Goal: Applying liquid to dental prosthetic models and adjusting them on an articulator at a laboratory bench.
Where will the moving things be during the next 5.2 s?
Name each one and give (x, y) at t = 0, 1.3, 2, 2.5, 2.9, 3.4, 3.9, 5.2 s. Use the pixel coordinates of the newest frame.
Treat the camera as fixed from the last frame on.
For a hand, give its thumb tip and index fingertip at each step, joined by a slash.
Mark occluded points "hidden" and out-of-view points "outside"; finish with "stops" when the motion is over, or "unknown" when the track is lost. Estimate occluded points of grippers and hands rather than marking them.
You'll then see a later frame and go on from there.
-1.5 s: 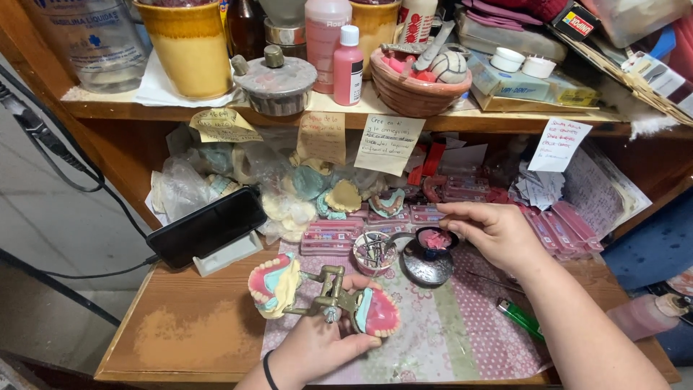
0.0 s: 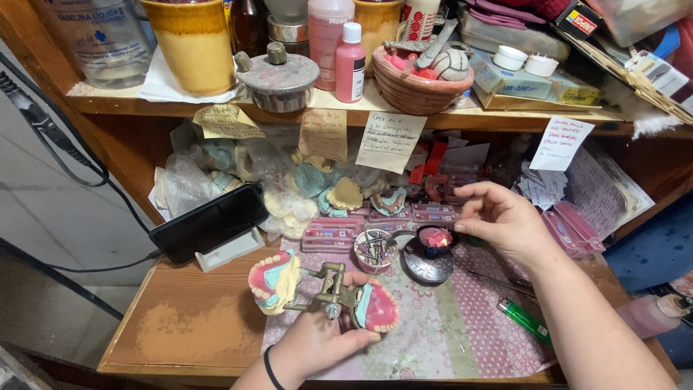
metal articulator with denture models: (328, 292) (324, 294) (330, 290) (352, 268) (341, 275) stops
left hand: (380, 336)/(370, 287) (382, 330)/(373, 282) (389, 327)/(381, 278) (395, 308)/(402, 264) (381, 313)/(393, 269) (380, 319)/(390, 271) (382, 319)/(390, 272) (387, 320)/(391, 276)
right hand: (458, 228)/(456, 195) (453, 318)/(486, 249) (453, 325)/(480, 269) (444, 337)/(458, 318) (406, 336)/(418, 310) (405, 341)/(413, 316) (397, 350)/(406, 313) (408, 340)/(403, 315)

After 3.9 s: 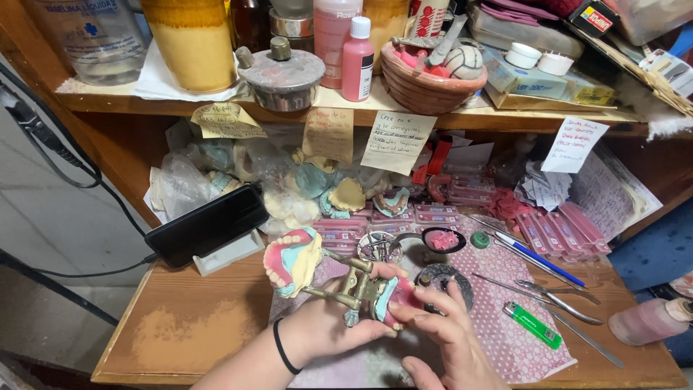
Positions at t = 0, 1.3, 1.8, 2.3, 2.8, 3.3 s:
metal articulator with denture models: (349, 284) (350, 280) (349, 279) (341, 273) stops
left hand: (390, 328)/(397, 279) (395, 329)/(398, 282) (394, 327)/(394, 278) (395, 320)/(390, 270) (394, 317)/(387, 266) (395, 319)/(395, 268)
right hand: (406, 360)/(415, 322) (416, 348)/(411, 323) (491, 287)/(507, 274) (461, 241)/(468, 228) (464, 224)/(456, 212) (600, 324)/(623, 307)

